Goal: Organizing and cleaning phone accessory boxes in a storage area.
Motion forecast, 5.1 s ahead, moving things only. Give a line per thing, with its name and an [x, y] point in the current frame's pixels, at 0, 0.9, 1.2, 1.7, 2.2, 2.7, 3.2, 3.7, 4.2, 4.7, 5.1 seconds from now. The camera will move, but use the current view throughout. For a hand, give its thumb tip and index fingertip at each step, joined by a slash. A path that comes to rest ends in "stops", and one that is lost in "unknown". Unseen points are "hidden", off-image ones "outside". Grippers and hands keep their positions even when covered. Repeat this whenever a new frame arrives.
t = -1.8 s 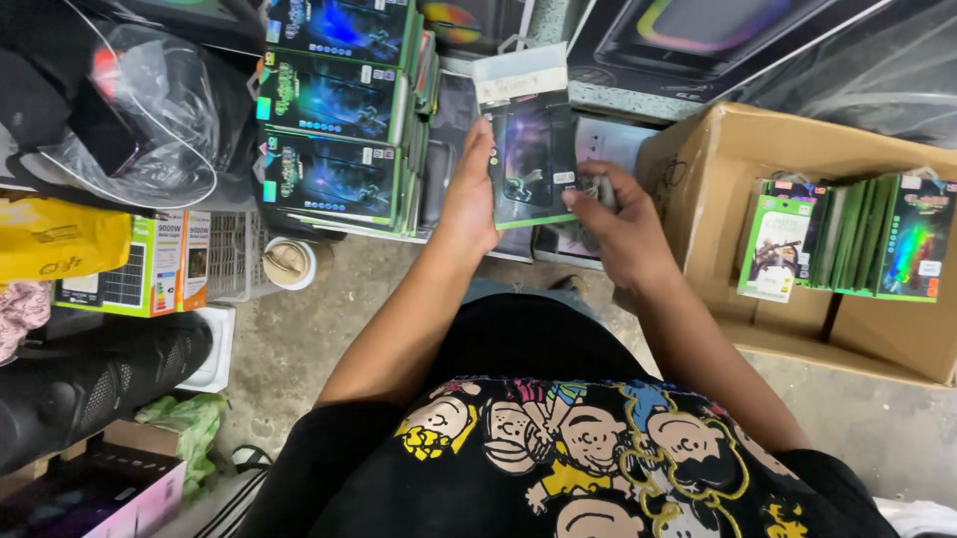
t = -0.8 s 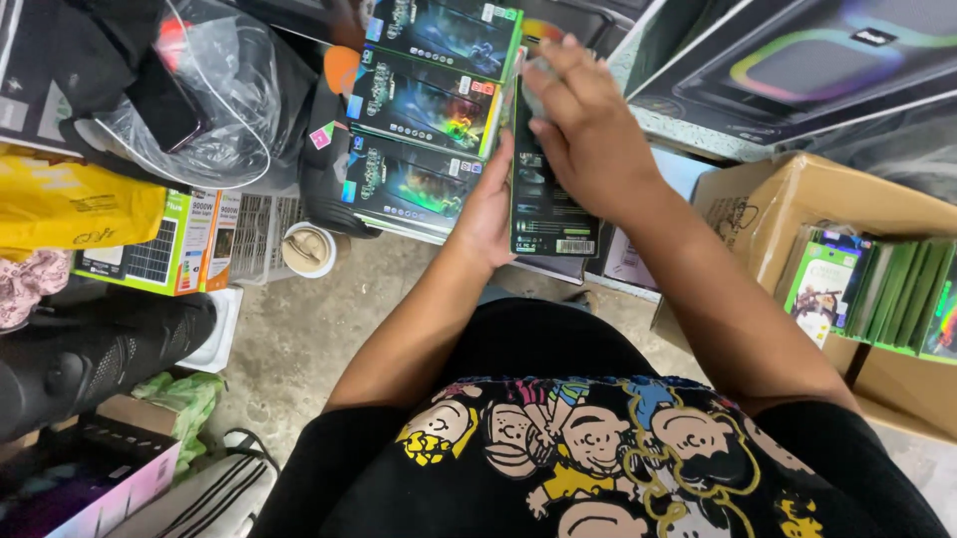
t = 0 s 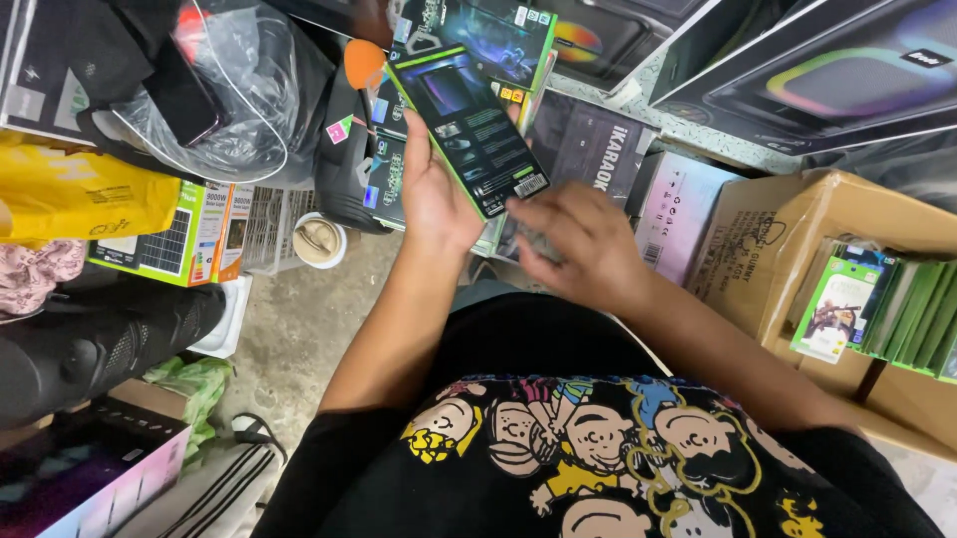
grey cleaning cloth: [531, 239] [567, 141] [633, 203] [816, 284] [780, 294] [779, 288] [913, 259] [859, 234] [713, 303] [719, 252] [657, 260]
dark screen protector pack with white label: [467, 131] [473, 118] [459, 119] [444, 100] stops
green matte ceramic protector pack: [834, 309] [834, 309] [834, 309] [834, 309] [834, 309] [848, 281] [906, 276] outside [840, 221] [722, 184] [680, 176]
left hand: [404, 113]/[472, 87] [520, 183]/[494, 121] [519, 171]/[485, 109] [767, 253]/[789, 209] [770, 269]/[756, 269] [746, 285]/[734, 292] [781, 279]/[784, 272] [799, 221]/[824, 255] [707, 169]/[769, 187] [640, 160]/[647, 142] [639, 159]/[620, 114]
right hand: [522, 239]/[509, 204] [537, 144]/[554, 150] [616, 186]/[620, 176] [805, 266]/[803, 262] [765, 305]/[790, 291] [765, 298]/[782, 287] [913, 267]/[922, 251] [849, 258]/[861, 215] [719, 317]/[712, 291] [697, 250]/[707, 229] [638, 259]/[653, 236]

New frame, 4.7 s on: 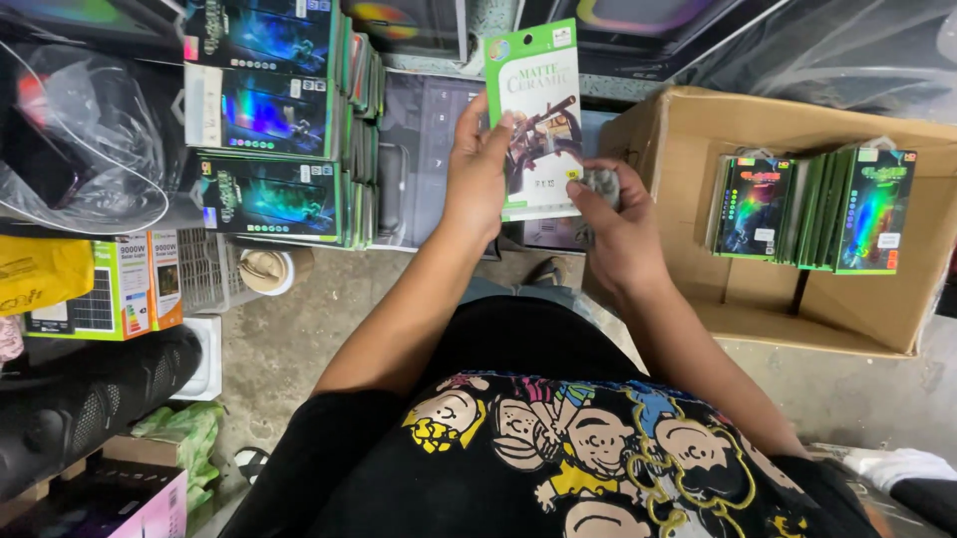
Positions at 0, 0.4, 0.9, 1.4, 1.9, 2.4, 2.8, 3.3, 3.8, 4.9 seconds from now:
grey cleaning cloth: [598, 188] [521, 212] [469, 92] [396, 157] [377, 222] [421, 186] [450, 193] [661, 195] hidden [708, 220]
green matte ceramic protector pack: [535, 121] [479, 123] [482, 165] [388, 129] [243, 163] [325, 190] [318, 189] [275, 177] stops
dark holographic screen protector pack: [752, 208] [752, 208] [752, 208] [752, 208] [752, 208] [752, 208] [752, 208] [752, 208] [752, 208] [729, 175]
left hand: [504, 114]/[512, 95] [491, 114]/[474, 73] [457, 122]/[501, 137] [339, 97]/[422, 74] [195, 160]/[207, 118] [358, 224]/[310, 178] [355, 219]/[303, 176] [512, 184]/[497, 121] [722, 169]/[710, 155] [684, 193]/[679, 197]
right hand: [575, 191]/[583, 169] [505, 215]/[510, 189] [475, 116]/[455, 67] [413, 224]/[367, 208] [352, 226]/[332, 195] [395, 197]/[395, 194] [432, 197]/[424, 182] [657, 169]/[670, 163] [705, 204]/[717, 190] [699, 228]/[702, 201]

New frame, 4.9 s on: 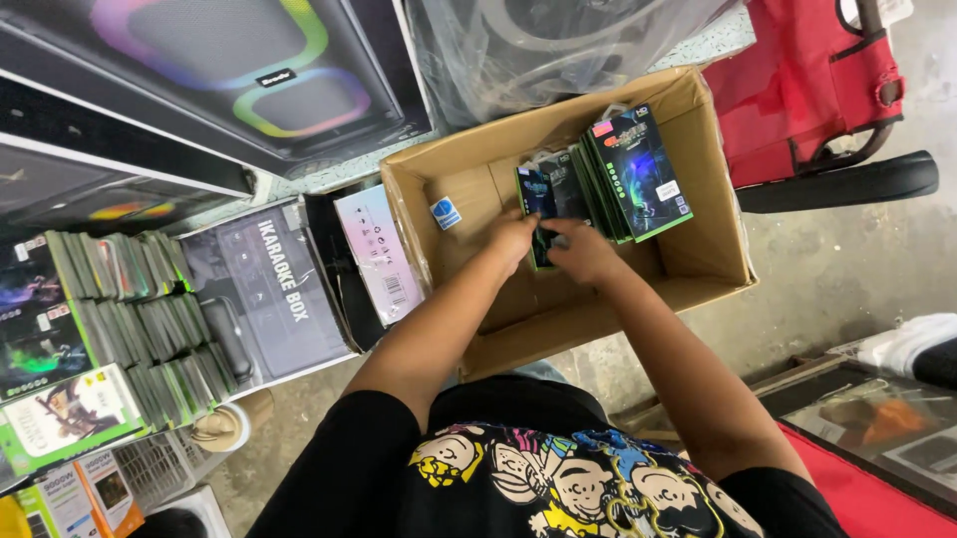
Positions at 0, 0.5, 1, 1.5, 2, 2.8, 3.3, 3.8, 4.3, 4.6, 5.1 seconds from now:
grey cleaning cloth: [558, 242] [542, 256] [392, 233] [257, 325] [290, 416] [376, 335] [287, 431] [137, 394] [155, 477] [209, 523] [180, 427]
dark holographic screen protector pack: [541, 206] [475, 241] [336, 371] [284, 401] [230, 401] [265, 349] [220, 405] [225, 406] [150, 415] [110, 420] [43, 436]
left hand: [537, 213]/[538, 215] [468, 212]/[501, 221] [329, 298]/[413, 288] [266, 332]/[340, 299] [205, 350]/[293, 305] [256, 327]/[252, 285] [221, 343]/[262, 295] [170, 362]/[237, 352] [69, 407]/[141, 353] [6, 435]/[72, 371] outside/[8, 467]
right hand: [551, 254]/[546, 224] [526, 235]/[527, 229] [407, 251]/[389, 208] [294, 346]/[234, 340] [331, 436]/[271, 448] [352, 354]/[353, 326] [278, 434]/[260, 410] [187, 398]/[102, 401] [219, 492]/[145, 517] [225, 520]/[159, 531] [150, 441]/[147, 422]

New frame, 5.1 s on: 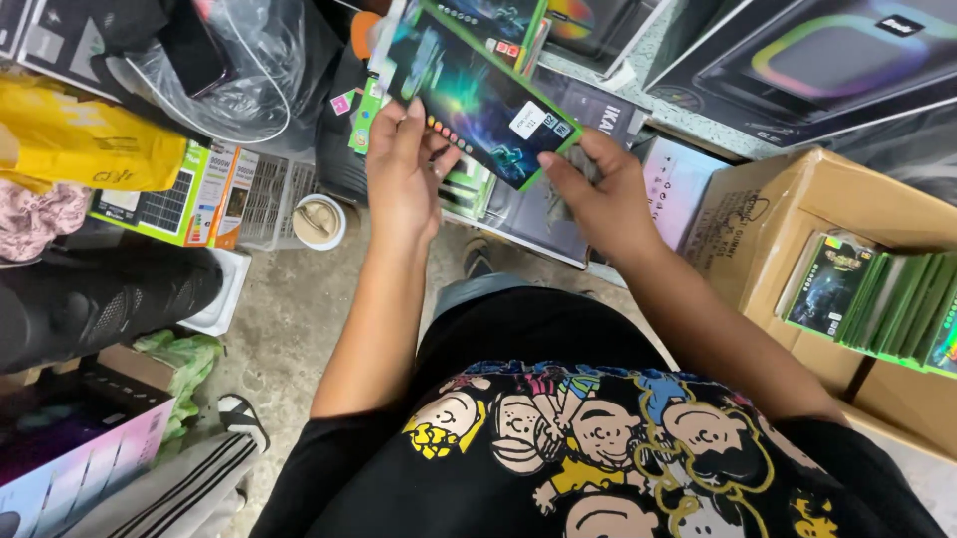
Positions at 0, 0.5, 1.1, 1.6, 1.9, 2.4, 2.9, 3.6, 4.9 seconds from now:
grey cleaning cloth: [571, 172] [544, 169] [531, 182] [598, 221] [708, 256] [783, 301] [742, 282] [764, 282] [725, 199]
dark holographic screen protector pack: [473, 96] [451, 146] [449, 158] [428, 147] [388, 132] stops
dark holographic screen protector pack: [827, 287] [827, 287] [827, 287] [827, 287] [827, 287] [827, 287] [827, 287] [848, 240] outside
left hand: [408, 105]/[413, 98] [411, 157]/[404, 175] [410, 168]/[401, 190] [411, 152]/[408, 194] [584, 169]/[559, 199] [790, 251]/[781, 254] [735, 237]/[719, 249] [741, 266]/[729, 253] [680, 152]/[720, 154]
right hand: [544, 163]/[543, 149] [518, 177]/[522, 149] [506, 188]/[513, 152] [579, 210]/[580, 211] [705, 243]/[703, 232] [778, 280]/[771, 273] [737, 281]/[772, 264] [765, 272]/[763, 267] [727, 232]/[714, 198]

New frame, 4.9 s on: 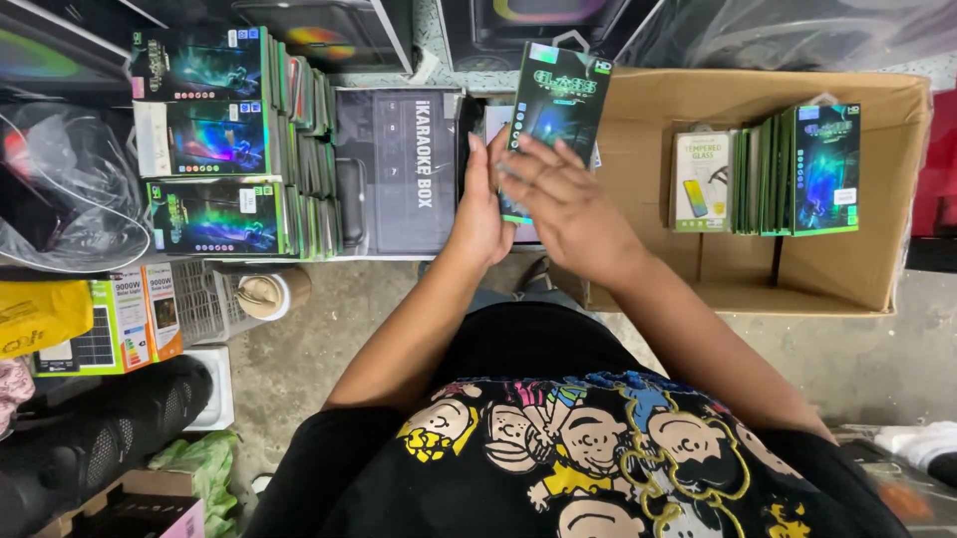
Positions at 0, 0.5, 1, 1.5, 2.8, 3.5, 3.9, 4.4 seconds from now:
grey cleaning cloth: [516, 176] [543, 221] [599, 205] [555, 218] [406, 283] [365, 246] [373, 242] [412, 244]
dark holographic screen protector pack: [552, 131] [516, 121] [546, 137] [532, 162] [339, 146] [254, 227] [281, 225] [272, 227]
left hand: [471, 142]/[525, 123] [483, 134]/[499, 111] [530, 159]/[508, 114] [486, 140]/[561, 146] [281, 130]/[371, 99] [273, 228]/[175, 196] [312, 233]/[251, 194] [306, 232]/[240, 195]
right hand: [535, 206]/[502, 180] [556, 235]/[528, 211] [574, 200]/[584, 181] [535, 226]/[544, 187] [425, 286]/[388, 276] [323, 226]/[317, 219] [338, 237]/[356, 230] [381, 246]/[392, 244]

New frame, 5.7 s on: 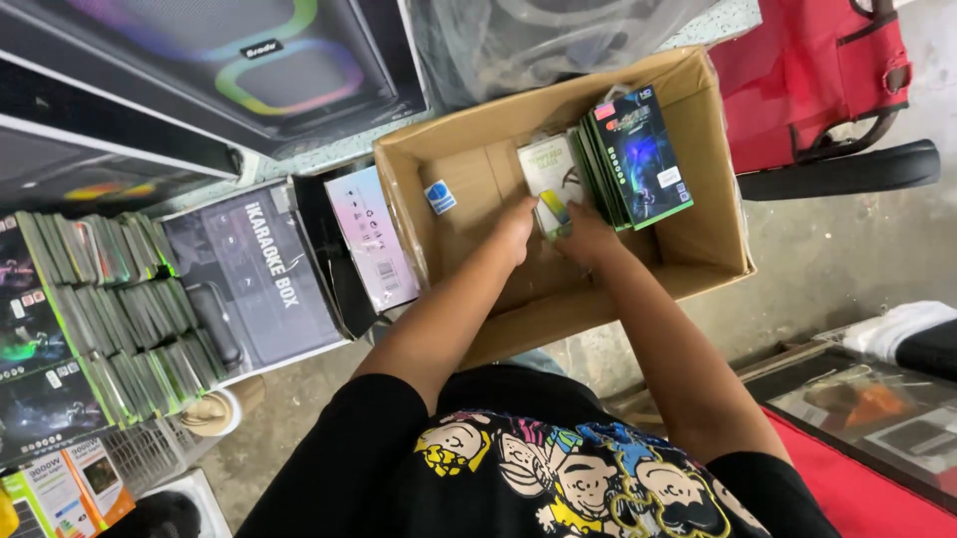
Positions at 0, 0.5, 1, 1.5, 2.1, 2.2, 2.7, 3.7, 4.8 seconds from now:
grey cleaning cloth: [565, 227] [567, 223] [584, 189] [431, 224] [339, 382] [328, 383] [307, 349] [77, 432] [163, 325]
white tempered glass pack: [553, 182] [554, 195] [526, 230] [438, 311] [302, 334] [251, 341] [125, 423] outside outside
left hand: [536, 194]/[543, 196] [546, 217]/[544, 219] [523, 241]/[520, 187] [426, 274]/[454, 232] [315, 273]/[340, 250] [279, 284]/[301, 252] [249, 322]/[209, 282] [84, 381]/[134, 349] [114, 386]/[37, 360]
right hand: [556, 245]/[572, 198] [555, 229]/[567, 207] [589, 190]/[583, 174] [458, 263]/[418, 232] [373, 386]/[322, 383] [367, 392]/[311, 383] [288, 367]/[281, 329] [135, 440]/[69, 458] [118, 336]/[132, 313]

